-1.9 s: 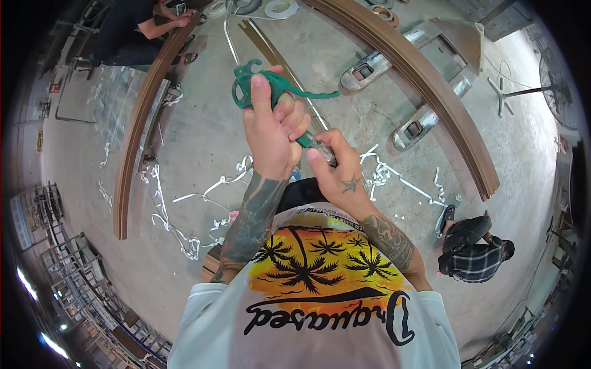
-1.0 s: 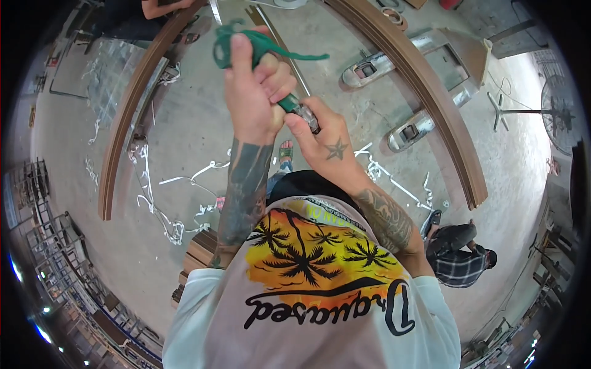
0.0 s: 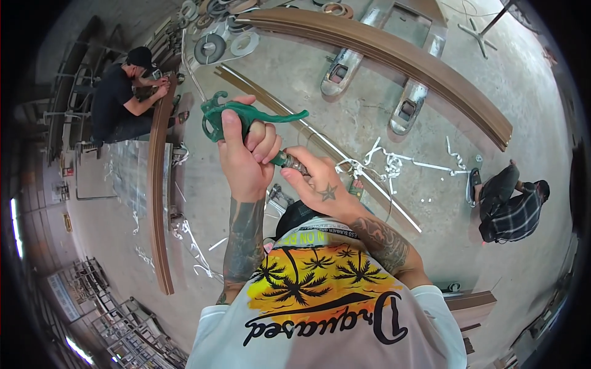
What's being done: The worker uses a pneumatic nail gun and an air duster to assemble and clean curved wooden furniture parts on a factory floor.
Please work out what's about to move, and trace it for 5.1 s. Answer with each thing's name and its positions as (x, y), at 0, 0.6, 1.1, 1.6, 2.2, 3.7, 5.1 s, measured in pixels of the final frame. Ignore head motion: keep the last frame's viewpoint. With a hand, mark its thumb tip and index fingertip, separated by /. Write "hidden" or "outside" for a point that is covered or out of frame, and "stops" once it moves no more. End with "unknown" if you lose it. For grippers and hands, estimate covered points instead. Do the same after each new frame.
green air duster gun: (246, 115) (251, 113) (246, 111) (229, 122) (180, 88) (179, 46) (213, 52)
air hose with metal coupler: (295, 165) (299, 163) (299, 159) (291, 152) (216, 112) (189, 59) (203, 67)
left hand: (221, 115)/(250, 99) (228, 113)/(256, 96) (248, 111)/(268, 100) (233, 112)/(245, 102) (178, 82)/(187, 76) (177, 41)/(185, 41) (215, 48)/(221, 49)
right hand: (286, 172)/(288, 159) (294, 168)/(294, 160) (297, 159)/(292, 155) (285, 152)/(283, 150) (205, 109)/(215, 113) (185, 56)/(186, 63) (202, 64)/(197, 49)

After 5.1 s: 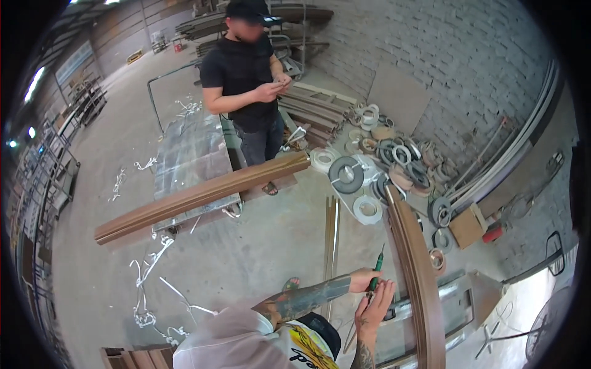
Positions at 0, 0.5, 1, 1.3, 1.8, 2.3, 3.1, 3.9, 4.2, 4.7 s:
green air duster gun: (377, 270) (395, 283) (398, 251) (393, 245) (404, 237) (378, 262) (387, 245) (397, 262) (394, 269) (397, 310)
air hose with metal coupler: (367, 303) (373, 314) (379, 280) (377, 281) (387, 274) (361, 294) (358, 361) (378, 297) (377, 303) (374, 347)
left hand: (383, 272)/(382, 278) (396, 292)/(390, 297) (372, 267)/(379, 278) (357, 245)/(364, 248) (363, 256)/(373, 266) (382, 273)/(377, 281) (392, 248)/(384, 261) (400, 263)/(393, 277) (398, 271)/(390, 284) (396, 319)/(383, 316)
right hand: (369, 298)/(384, 284) (373, 308)/(387, 306) (375, 282)/(376, 284) (373, 284)/(375, 290) (381, 276)/(384, 281) (359, 289)/(368, 279) (368, 279)/(375, 275) (374, 297)/(380, 300) (375, 302)/(379, 303) (372, 320)/(397, 321)

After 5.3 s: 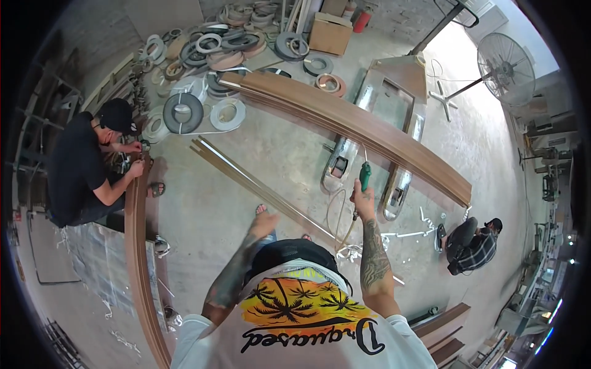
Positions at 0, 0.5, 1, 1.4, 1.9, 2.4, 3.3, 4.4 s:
green air duster gun: (365, 175) (394, 191) (397, 215) (421, 216) (489, 260) (461, 203) (480, 220) (433, 168)
air hose with metal coupler: (348, 232) (340, 219) (362, 228) (395, 243) (433, 250) (445, 230) (470, 223) (457, 226)
left hand: (278, 217)/(274, 216) (243, 190)/(244, 195) (362, 235)/(364, 230) (396, 242)/(388, 244) (375, 229)/(372, 226) (413, 199)/(406, 200) (474, 210)/(472, 210) unknown
right hand: (356, 183)/(355, 192) (381, 190)/(383, 184) (394, 210)/(383, 206) (417, 221)/(412, 214) (488, 256)/(486, 252) (460, 204)/(458, 207) (480, 218)/(476, 222) (433, 168)/(432, 174)

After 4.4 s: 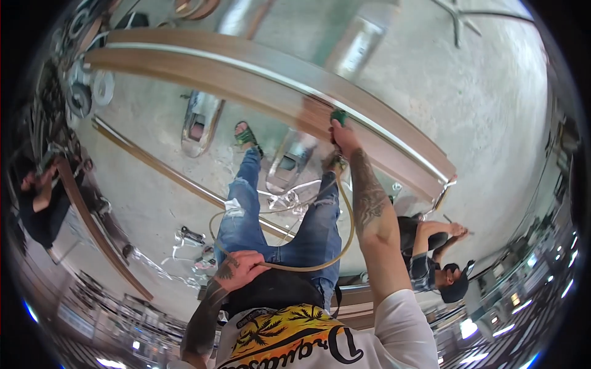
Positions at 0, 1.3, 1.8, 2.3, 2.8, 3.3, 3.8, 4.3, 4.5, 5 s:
green air duster gun: (338, 118) (172, 51) (155, 37) (116, 43) (98, 46) (105, 52) (21, 199) (60, 220) (59, 223) (67, 254)
air hose with metal coupler: (337, 256) (151, 164) (108, 124) (81, 110) (60, 142) (86, 133) (53, 182) (68, 225) (71, 236) (74, 263)
right hand: (336, 119)/(332, 130) (165, 52)/(177, 63) (150, 42)/(157, 49) (115, 47)/(115, 53) (97, 54)/(98, 55) (104, 41)/(103, 46) (24, 204)/(26, 201) (62, 224)/(65, 219) (61, 227)/(65, 223) (67, 260)/(71, 254)

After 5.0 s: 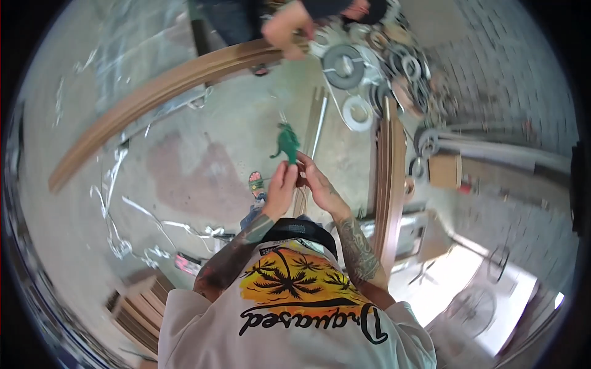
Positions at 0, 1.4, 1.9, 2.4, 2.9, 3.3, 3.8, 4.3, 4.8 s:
green air duster gun: (288, 144) (379, 319) (343, 338) (249, 366) outside outside (351, 310) (323, 261) (327, 239)
air hose with metal coupler: (299, 189) (358, 318) (321, 332) (260, 353) (264, 361) outside (304, 335) (297, 309) (326, 265)
left hand: (291, 166)/(301, 169) (378, 317)/(368, 318) (333, 341)/(328, 338) (268, 327)/(265, 326) (270, 349)/(269, 346) outside (363, 308)/(351, 312) (332, 257)/(326, 263) (333, 237)/(329, 241)
right hand: (306, 167)/(294, 162) (357, 318)/(356, 315) (326, 331)/(325, 335) (254, 360)/(260, 355) (265, 366)/(265, 362) outside (334, 321)/(339, 322) (317, 284)/(319, 287) (325, 263)/(326, 265)

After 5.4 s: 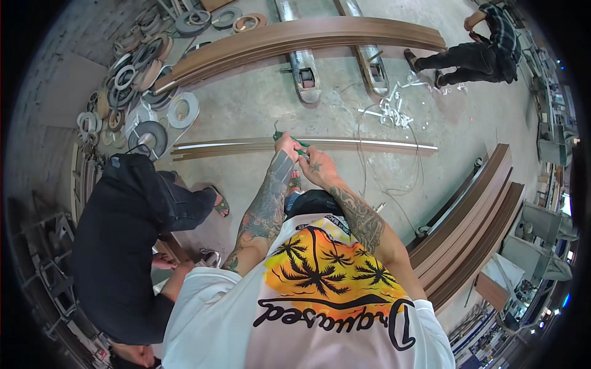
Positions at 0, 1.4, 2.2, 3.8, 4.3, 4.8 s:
green air duster gun: (286, 141) (274, 126) (282, 83) (321, 107) (338, 107) (388, 117)
air hose with metal coupler: (307, 155) (319, 155) (347, 152) (394, 160) (405, 167) (399, 173)
left hand: (284, 130)/(289, 137) (271, 114)/(277, 120) (268, 70)/(272, 95) (312, 97)/(324, 123) (323, 96)/(337, 129) (382, 110)/(387, 138)
right hand: (300, 159)/(310, 155) (316, 154)/(321, 151) (337, 162)/(332, 141) (400, 163)/(383, 151) (410, 170)/(398, 162) (400, 178)/(395, 170)

